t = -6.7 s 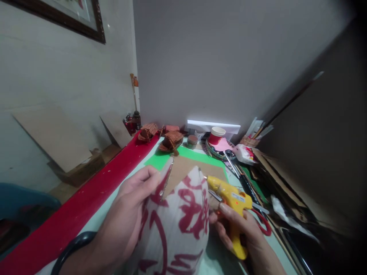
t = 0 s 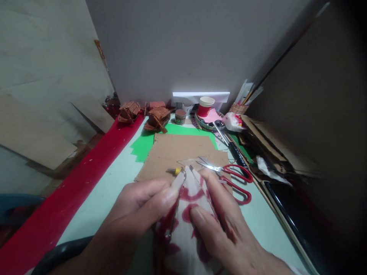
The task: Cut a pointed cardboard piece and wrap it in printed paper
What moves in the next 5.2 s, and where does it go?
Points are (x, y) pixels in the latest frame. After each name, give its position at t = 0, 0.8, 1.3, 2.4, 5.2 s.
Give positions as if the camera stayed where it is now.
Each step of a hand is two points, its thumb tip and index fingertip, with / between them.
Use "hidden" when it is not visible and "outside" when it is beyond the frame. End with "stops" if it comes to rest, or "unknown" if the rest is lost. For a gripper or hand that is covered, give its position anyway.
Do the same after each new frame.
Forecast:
pointed cardboard piece with red-and-white print: (185, 223) (183, 230) (182, 233) (180, 228) (194, 215)
left hand: (182, 183)/(171, 216) (186, 185)/(171, 219) (178, 187)/(159, 220) (178, 194)/(157, 215) (183, 203)/(181, 183)
right hand: (186, 205)/(189, 169) (176, 229)/(180, 201) (171, 231)/(174, 187) (180, 223)/(185, 186) (198, 230)/(182, 196)

